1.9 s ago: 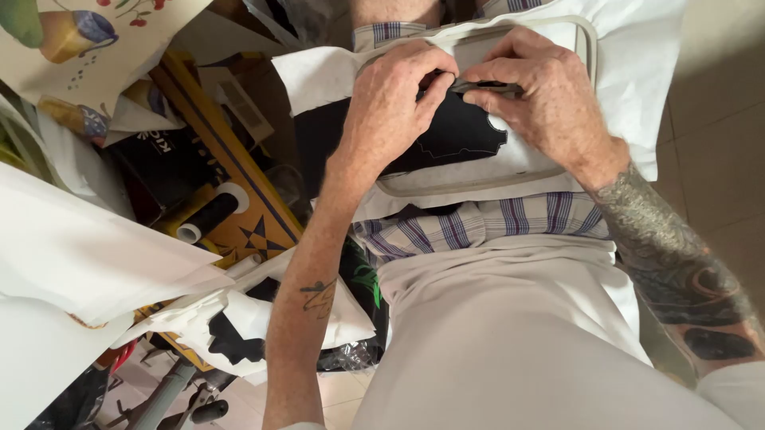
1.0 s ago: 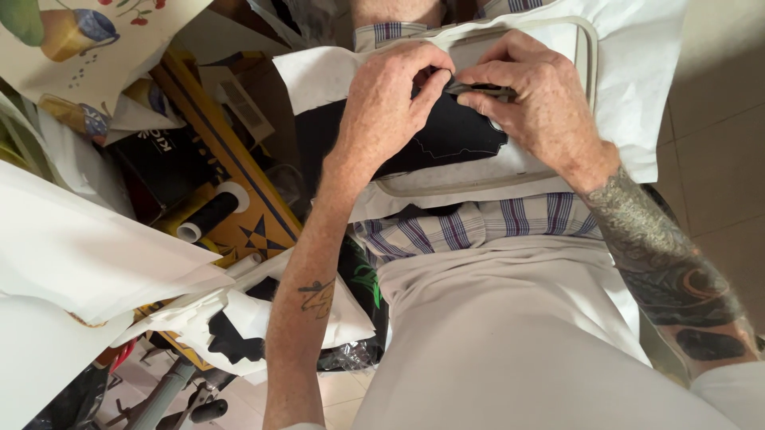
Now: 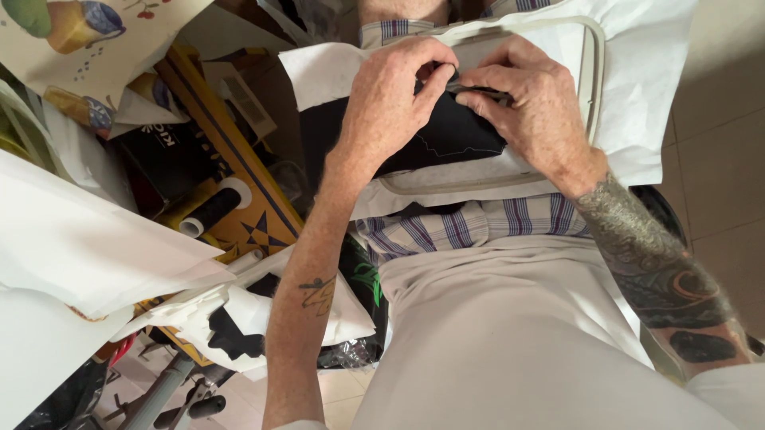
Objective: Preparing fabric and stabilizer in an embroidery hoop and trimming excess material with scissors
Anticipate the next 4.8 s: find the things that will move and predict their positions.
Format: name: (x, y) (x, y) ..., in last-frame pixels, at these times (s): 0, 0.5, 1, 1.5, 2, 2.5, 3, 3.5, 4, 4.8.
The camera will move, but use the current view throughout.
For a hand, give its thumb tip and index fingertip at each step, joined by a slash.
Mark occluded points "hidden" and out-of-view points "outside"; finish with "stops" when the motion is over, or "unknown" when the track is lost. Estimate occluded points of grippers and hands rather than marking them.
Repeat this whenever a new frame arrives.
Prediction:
small dark thread snips: (479, 92) (475, 92) (476, 90) (469, 93) (473, 84) (454, 79) (439, 85) (439, 88) (438, 89) (458, 103)
left hand: (451, 67)/(454, 71) (449, 66)/(451, 70) (448, 64)/(450, 68) (444, 67)/(451, 67) (420, 69)/(440, 64) (420, 99)/(416, 91) (419, 97)/(416, 94) (419, 96)/(416, 96) (419, 95)/(418, 97) (423, 93)/(428, 92)
right hand: (458, 98)/(461, 77) (452, 100)/(456, 78) (455, 102)/(459, 71) (447, 99)/(449, 79) (456, 107)/(451, 72) (455, 95)/(438, 68) (445, 93)/(436, 85) (449, 96)/(438, 83) (442, 98)/(431, 82) (440, 115)/(440, 85)

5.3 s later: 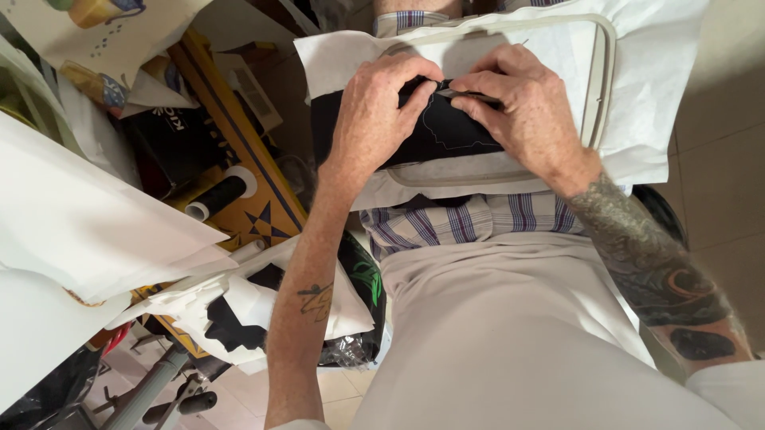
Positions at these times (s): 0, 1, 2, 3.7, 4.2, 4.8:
embroidery hoop with white stabilizer and black fabric: (490, 106) (490, 106) (488, 107) (487, 106) (497, 102) (515, 94)
small dark thread snips: (470, 94) (469, 94) (443, 81) (439, 85) (637, 13) (623, 76)
left hand: (436, 82)/(440, 79) (433, 83)/(437, 80) (425, 98)/(424, 90) (422, 103)/(421, 98) (431, 86)/(430, 73) (484, 40)/(481, 36)
right hand: (452, 102)/(454, 80) (449, 100)/(447, 81) (450, 90)/(432, 85) (446, 96)/(436, 82) (592, 32)/(606, 1) (587, 83)/(604, 46)

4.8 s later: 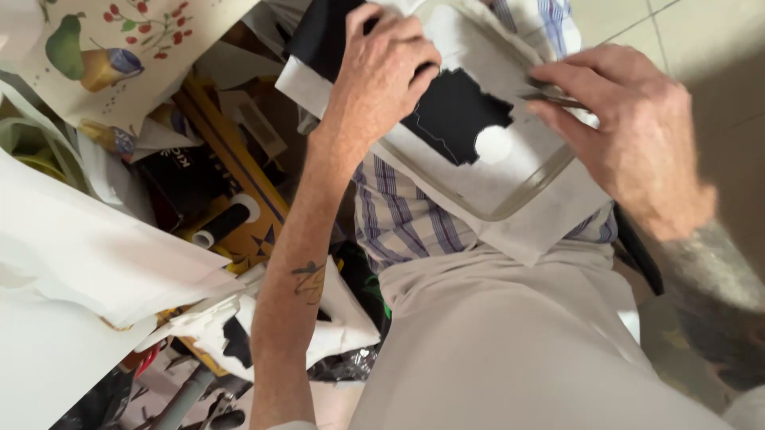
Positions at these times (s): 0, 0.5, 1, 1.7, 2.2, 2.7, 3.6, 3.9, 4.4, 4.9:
small dark thread snips: (559, 96) (469, 84) (468, 84) (463, 62) (457, 62) (472, 80) (464, 81) (458, 76) (455, 74) (454, 66)
left hand: (440, 69)/(438, 66) (437, 63)/(434, 66) (436, 60)/(432, 66) (434, 65)/(428, 65) (431, 63)/(428, 70) (434, 66)/(429, 65) (427, 64)/(427, 64) (426, 63)/(423, 63) (423, 58)/(423, 66) (418, 93)/(405, 74)
right hand: (528, 104)/(539, 70) (453, 91)/(459, 62) (449, 85)/(453, 68) (456, 80)/(440, 58) (452, 76)/(437, 59) (456, 93)/(460, 63) (448, 95)/(450, 62) (443, 85)/(441, 62) (439, 79)/(437, 66) (453, 82)/(437, 57)

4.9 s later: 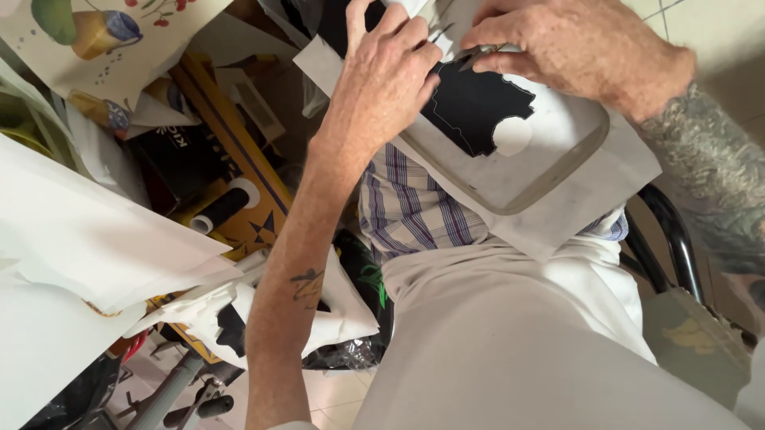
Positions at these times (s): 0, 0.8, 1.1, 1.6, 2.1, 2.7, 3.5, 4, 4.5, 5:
small dark thread snips: (483, 51) (460, 59) (475, 51) (464, 50) (454, 61) (459, 56) (455, 58) (448, 65) (441, 71) (447, 60)
left hand: (440, 78)/(428, 57) (440, 59)/(431, 55) (436, 60)/(425, 58) (439, 86)/(429, 57) (439, 67)/(430, 59) (436, 80)/(427, 63) (434, 90)/(424, 71) (433, 94)/(427, 70) (430, 97)/(423, 77) (426, 103)/(422, 79)
right hand: (480, 68)/(464, 40) (461, 70)/(451, 50) (477, 72)/(453, 43) (469, 69)/(451, 46) (460, 72)/(444, 61) (469, 72)/(445, 52) (466, 75)/(440, 56) unknown

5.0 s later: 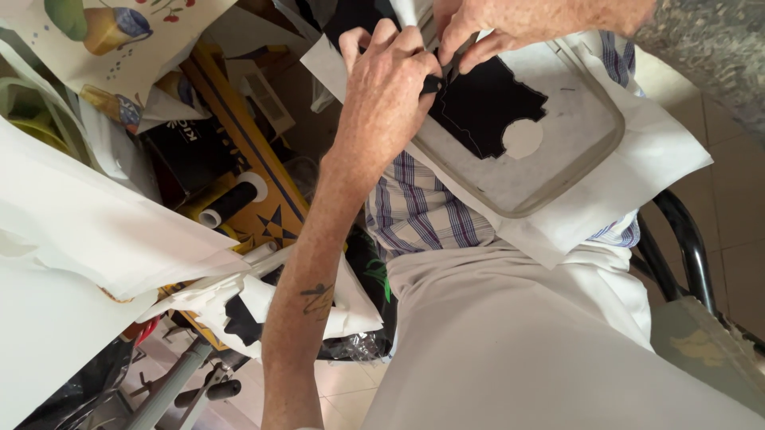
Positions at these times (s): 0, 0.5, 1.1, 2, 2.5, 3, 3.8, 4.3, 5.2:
small dark thread snips: (460, 55) (453, 70) (466, 66) (461, 75) (458, 77) (472, 67) (478, 61) (460, 62) (485, 76)
right hand: (461, 81)/(442, 74) (460, 81)/(441, 77) (474, 85)/(452, 66) (471, 83)/(449, 69) (468, 81)/(446, 72) (474, 88)/(457, 60) (483, 82)/(461, 62) (463, 78)/(443, 64) (481, 99)/(473, 71)

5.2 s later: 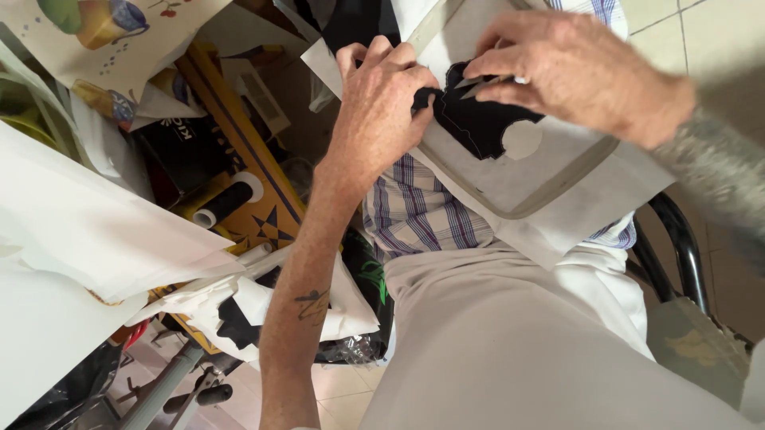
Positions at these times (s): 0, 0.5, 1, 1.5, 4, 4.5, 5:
embroidery hoop with white stabilizer and black fabric: (500, 110) (500, 109) (502, 109) (501, 109) (478, 115) stops
small dark thread snips: (483, 82) (465, 85) (477, 84) (460, 90) hidden hidden (461, 58)
left hand: (432, 105)/(433, 88) (436, 95)/(433, 84) (433, 101)/(431, 88) (435, 102)/(435, 88) (433, 64)/(438, 63) (435, 64)/(437, 63) (429, 62)/(432, 63)
right hand: (479, 105)/(471, 78) (463, 102)/(455, 79) (474, 106)/(460, 75) (460, 100)/(451, 83) unknown

